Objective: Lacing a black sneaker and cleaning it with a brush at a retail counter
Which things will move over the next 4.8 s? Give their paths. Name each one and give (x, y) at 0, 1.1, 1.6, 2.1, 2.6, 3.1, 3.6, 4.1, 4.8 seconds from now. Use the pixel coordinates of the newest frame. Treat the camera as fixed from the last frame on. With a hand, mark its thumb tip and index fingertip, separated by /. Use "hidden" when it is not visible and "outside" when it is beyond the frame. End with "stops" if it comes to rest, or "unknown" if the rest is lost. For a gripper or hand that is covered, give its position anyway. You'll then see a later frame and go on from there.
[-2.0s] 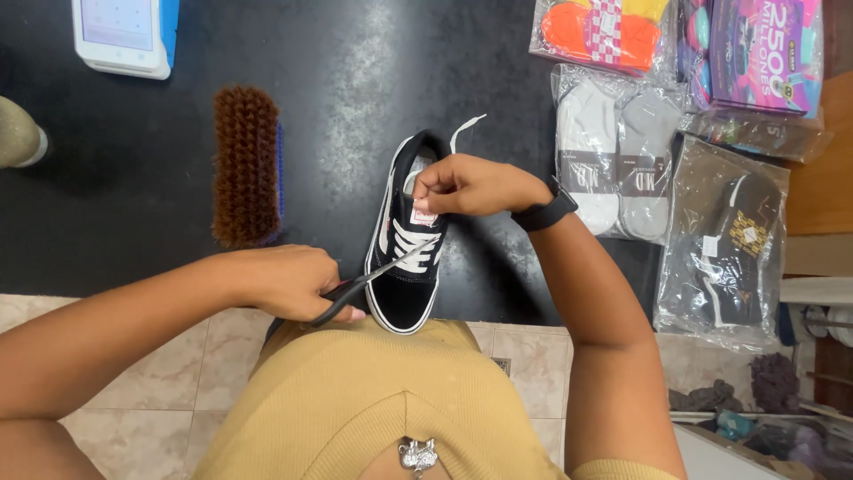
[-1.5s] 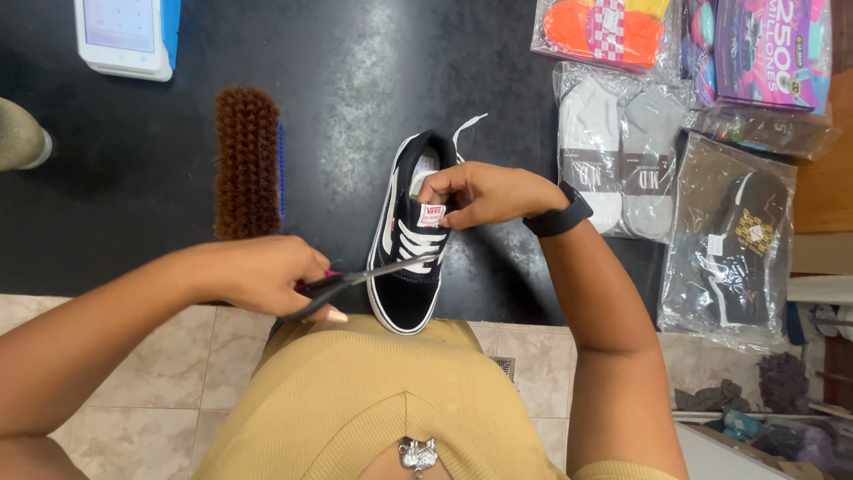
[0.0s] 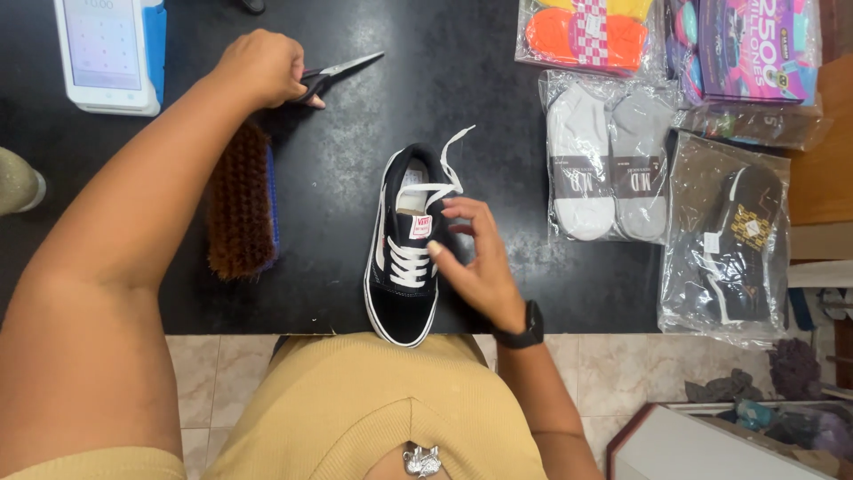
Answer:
black sneaker with white laces: (407, 248) (422, 250) (420, 247) (421, 250) (418, 250) (416, 236) (418, 237) (426, 254) (420, 272)
left hand: (323, 110)/(292, 84) (399, 242)/(400, 230) (386, 240)/(384, 229) (386, 248)/(375, 234) (391, 221)/(384, 217) (349, 211)/(350, 198) (337, 202)/(336, 164) (332, 205)/(358, 200) (317, 209)/(338, 218)
right hand: (435, 244)/(443, 215) (422, 313)/(464, 237) (425, 311)/(460, 236) (428, 311)/(460, 236) (426, 315)/(453, 240) (450, 308)/(467, 231) (462, 308)/(469, 233) (467, 309)/(507, 232) (476, 303)/(534, 288)

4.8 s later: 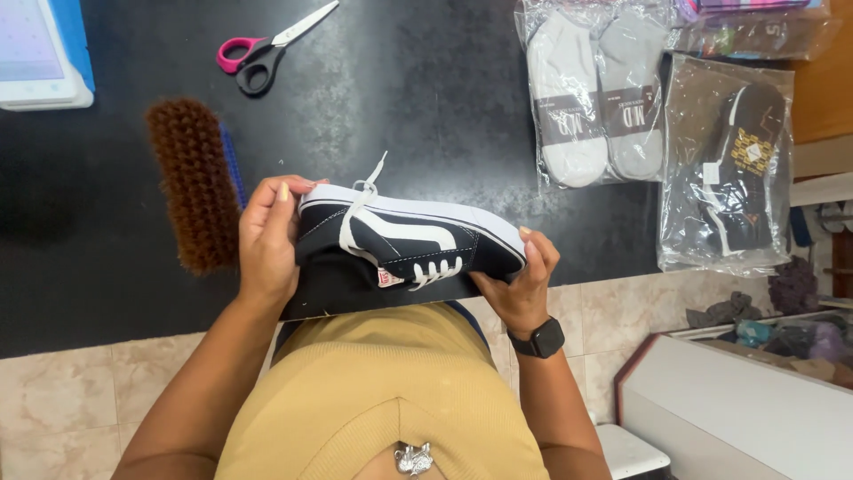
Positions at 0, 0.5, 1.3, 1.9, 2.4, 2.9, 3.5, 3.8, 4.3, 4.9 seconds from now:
black sneaker with white laces: (408, 240) (428, 243) (411, 234) (403, 212) (440, 218) hidden hidden hidden hidden hidden
left hand: (284, 188)/(310, 194) (305, 212)/(330, 224) (266, 180)/(315, 173) (285, 174)/(307, 152) unknown
right hand: (471, 263)/(529, 242) (490, 246)/(542, 225) (460, 299)/(562, 220) (457, 265)/(508, 199) (553, 360)/(558, 348) (600, 425)/(608, 416) (797, 404)/(796, 400) outside outside outside

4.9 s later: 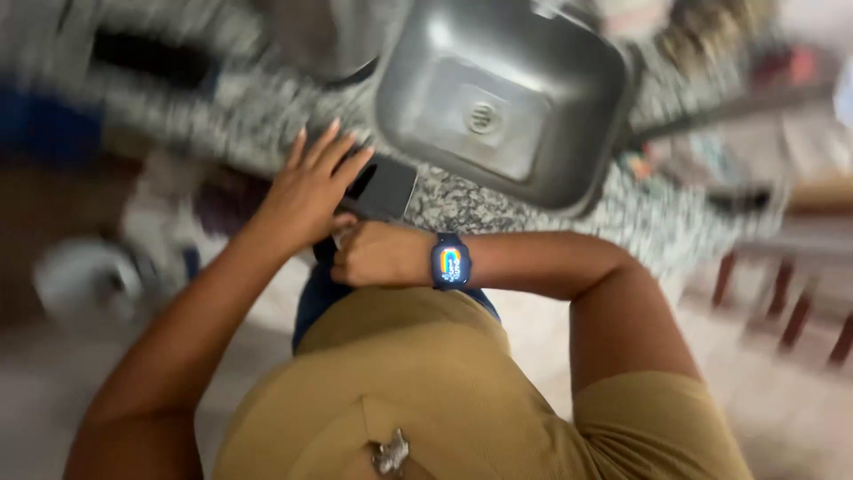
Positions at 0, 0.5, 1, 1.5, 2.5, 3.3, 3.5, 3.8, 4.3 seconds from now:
left hand: (350, 217)/(370, 149) (329, 178)/(377, 133) (339, 183)/(382, 132) (308, 198)/(362, 104) (325, 196)/(381, 115) (324, 201)/(380, 119) (325, 203)/(382, 122) (330, 215)/(390, 141) (322, 199)/(377, 124)
right hand: (344, 261)/(347, 268) (301, 189)/(303, 202) (282, 324)/(303, 318) (301, 331)/(299, 330) (312, 338)/(317, 344) (307, 341)/(326, 345) (317, 347)/(326, 350) (293, 352)/(319, 350) (295, 353)/(318, 354)

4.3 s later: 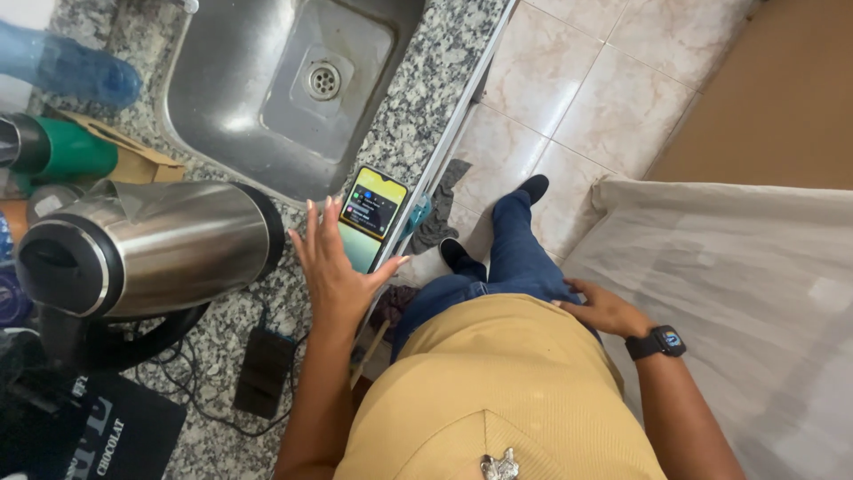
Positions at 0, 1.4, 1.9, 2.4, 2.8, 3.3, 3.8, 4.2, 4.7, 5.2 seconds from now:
left hand: (403, 262)/(330, 202) (365, 268)/(330, 264) (379, 276)/(344, 271) (378, 296)/(353, 311) (371, 274)/(340, 269) (397, 277)/(366, 273) (371, 259)/(342, 269) (368, 241)/(344, 259) (413, 154)/(392, 188) outside
right hand: (557, 303)/(564, 279) (577, 297)/(583, 278) (574, 297)/(581, 278) (572, 296)/(579, 277) (570, 296)/(577, 277) (572, 296)/(579, 278) (573, 294)/(581, 276) (578, 292)/(585, 274) (600, 226)/(604, 212) (683, 89)/(683, 71)

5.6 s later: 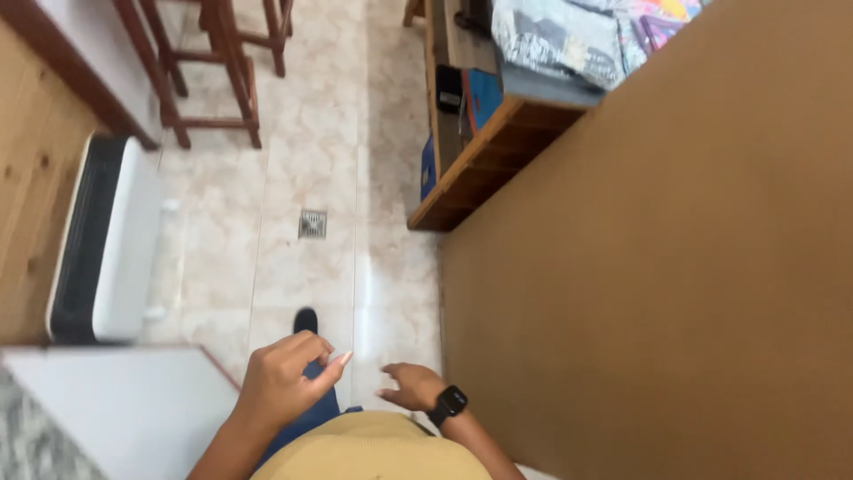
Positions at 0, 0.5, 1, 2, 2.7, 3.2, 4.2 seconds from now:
left hand: (343, 356)/(320, 371) (343, 73)/(326, 81) outside outside outside outside outside
right hand: (378, 398)/(382, 373) (421, 137)/(420, 160) outside outside outside outside outside

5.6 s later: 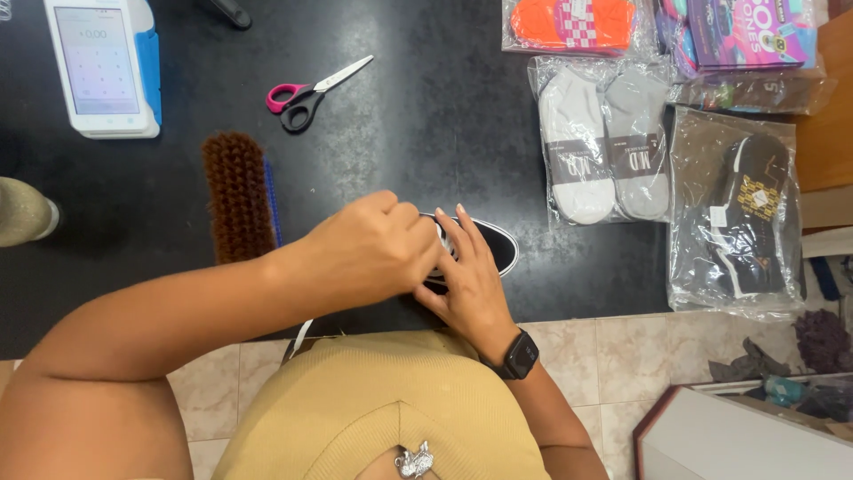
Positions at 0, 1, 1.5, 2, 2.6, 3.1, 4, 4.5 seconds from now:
black sneaker with white laces: (435, 248) (404, 230) (409, 217) (403, 221) (414, 216) stops
left hand: (430, 249)/(407, 248) (517, 94)/(538, 73) (394, 216)/(403, 199) (407, 215)/(399, 207) (379, 228)/(383, 233) (362, 212)/(355, 211) (410, 304)/(386, 190) (420, 277)/(387, 201)
right hand: (408, 281)/(420, 240) (400, 290)/(439, 240) (395, 270)/(457, 185) (400, 268)/(443, 167) (404, 276)/(453, 164) (403, 277)/(454, 167) (436, 226)/(443, 208) (424, 244)/(433, 245)

